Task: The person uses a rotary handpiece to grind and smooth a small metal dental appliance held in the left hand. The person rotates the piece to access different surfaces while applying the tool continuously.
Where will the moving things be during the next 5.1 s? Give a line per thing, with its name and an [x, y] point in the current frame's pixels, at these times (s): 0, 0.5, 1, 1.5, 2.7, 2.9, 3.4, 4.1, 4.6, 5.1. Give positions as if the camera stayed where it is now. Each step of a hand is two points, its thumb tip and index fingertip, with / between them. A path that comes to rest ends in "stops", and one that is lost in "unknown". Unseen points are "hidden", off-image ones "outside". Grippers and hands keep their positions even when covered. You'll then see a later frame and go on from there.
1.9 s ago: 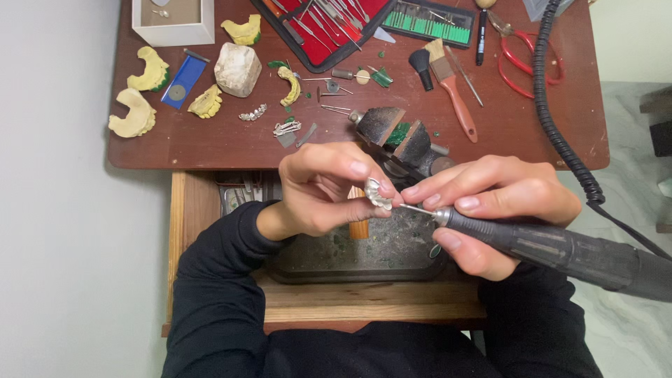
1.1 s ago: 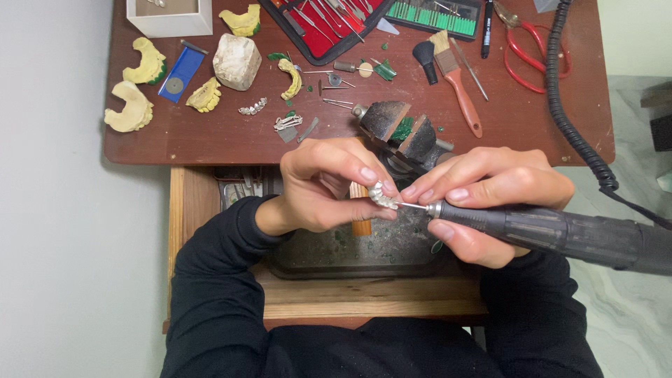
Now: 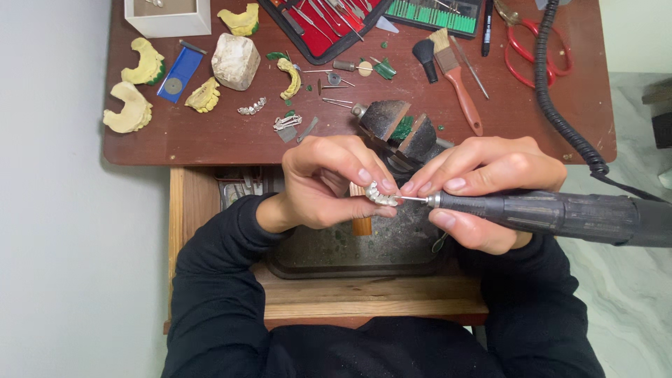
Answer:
small silver dental grill: [379, 195] [383, 207] [384, 207] [385, 207] [391, 217] stops
black rotary handpiece with coiled cord: [548, 213] [545, 222] [543, 234] [541, 239] [547, 235] [546, 225] [543, 239] [542, 233] [540, 247] [541, 237]
left hand: [391, 219]/[367, 182] [391, 225]/[376, 195] [389, 223]/[376, 198] [387, 224]/[375, 196] [381, 219]/[385, 208] [379, 220]/[383, 209] [387, 213]/[388, 210] [383, 217]/[385, 217] [383, 211]/[388, 212] [382, 212]/[387, 210]
right hand: [434, 212]/[450, 190] [438, 221]/[453, 202] [430, 225]/[449, 206] [428, 229]/[451, 209] [439, 226]/[457, 212] [443, 223]/[457, 207] [430, 228]/[452, 214] [430, 224]/[452, 209] [427, 231]/[451, 215] [431, 227]/[452, 209]

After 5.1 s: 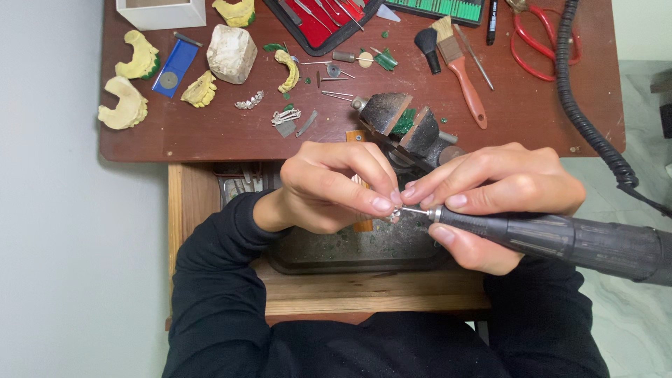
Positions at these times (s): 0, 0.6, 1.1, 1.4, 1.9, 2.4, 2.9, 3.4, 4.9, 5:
left hand: [383, 210]/[388, 208] [382, 209]/[388, 205] [383, 211]/[388, 210] [383, 208]/[389, 210] [386, 217]/[391, 219] [384, 222]/[388, 221] [394, 215]/[375, 205] [396, 222]/[385, 223] [397, 229]/[388, 228] [396, 230]/[388, 227]
right hand: [434, 225]/[456, 207] [430, 225]/[455, 209] [436, 223]/[458, 208] [430, 226]/[454, 210] [436, 223]/[455, 211] [437, 222]/[461, 210] [455, 223]/[477, 206] [447, 219]/[476, 204] [455, 219]/[481, 203] [451, 218]/[473, 202]

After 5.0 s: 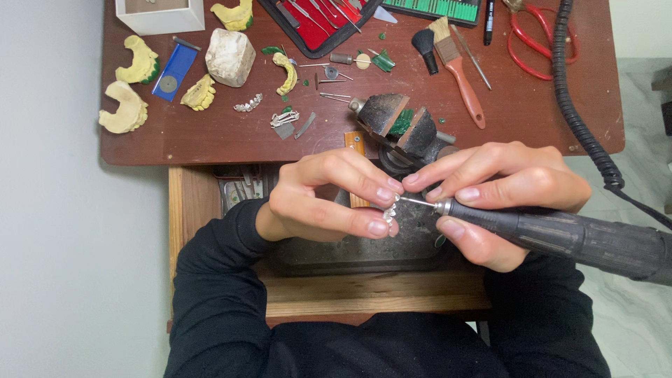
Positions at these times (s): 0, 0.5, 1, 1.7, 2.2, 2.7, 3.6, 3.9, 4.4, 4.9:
black rotary handpiece with coiled cord: [552, 233] [548, 239] [553, 231] [552, 236] [549, 234] [547, 242] [547, 248] [550, 247] [556, 238] [551, 247]
right hand: [447, 218]/[469, 202] [431, 221]/[458, 203] [446, 216]/[469, 203] [441, 222]/[463, 205] [436, 224]/[463, 203] [430, 228]/[455, 208] [430, 226]/[453, 208] [436, 224]/[461, 207] [447, 221]/[469, 204] [432, 224]/[458, 206]

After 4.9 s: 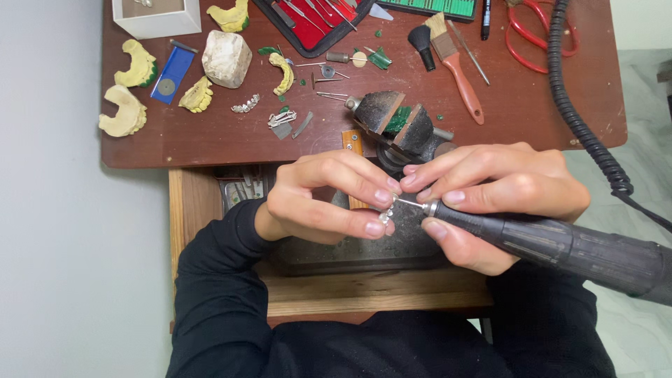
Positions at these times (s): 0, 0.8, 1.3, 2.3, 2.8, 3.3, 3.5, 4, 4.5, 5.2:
black rotary handpiece with coiled cord: [545, 243] [552, 235] [542, 236] [551, 231] [546, 233] [544, 235] [545, 235] [550, 232] [545, 249] [536, 256]
left hand: [392, 228]/[380, 229] [390, 231]/[376, 226] [394, 227]/[384, 226] [391, 230]/[378, 232] [391, 229]/[377, 226] [393, 226]/[380, 225] [388, 229]/[381, 227] [375, 214]/[365, 213] [367, 212]/[360, 209] [369, 207]/[368, 206]
right hand: [426, 221]/[451, 203] [443, 218]/[464, 200] [426, 215]/[447, 199] [439, 219]/[459, 198] [436, 218]/[457, 198] [427, 217]/[450, 198] [429, 217]/[452, 199] [445, 225]/[464, 204] [431, 233]/[458, 213] [415, 227]/[445, 212]

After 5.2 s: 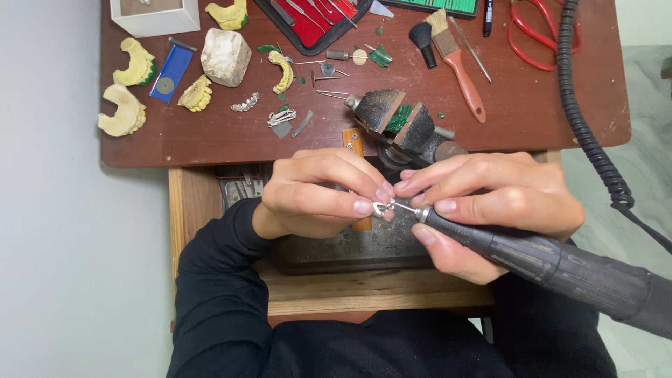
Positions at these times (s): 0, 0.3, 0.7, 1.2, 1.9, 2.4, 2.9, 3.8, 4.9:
left hand: [369, 207]/[368, 207] [369, 207]/[372, 205] [371, 208]/[365, 205] [372, 208]/[370, 208] [371, 213]/[376, 208] [375, 216]/[377, 211] [372, 213]/[378, 215] [376, 212]/[379, 209] [384, 215]/[381, 217]

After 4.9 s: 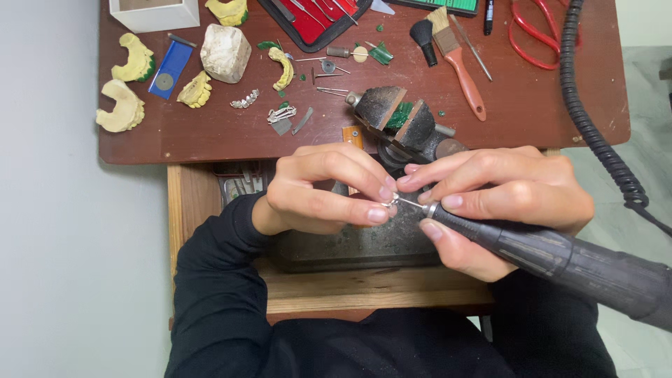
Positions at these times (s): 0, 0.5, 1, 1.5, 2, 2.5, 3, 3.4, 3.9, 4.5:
left hand: [386, 212]/[383, 214] [387, 213]/[382, 214] [380, 213]/[383, 214] [384, 212]/[382, 214] [377, 213]/[381, 218] [378, 217]/[378, 220] [379, 211]/[381, 224] [375, 220]/[377, 224] [374, 217]/[376, 221] [372, 213]/[376, 218]

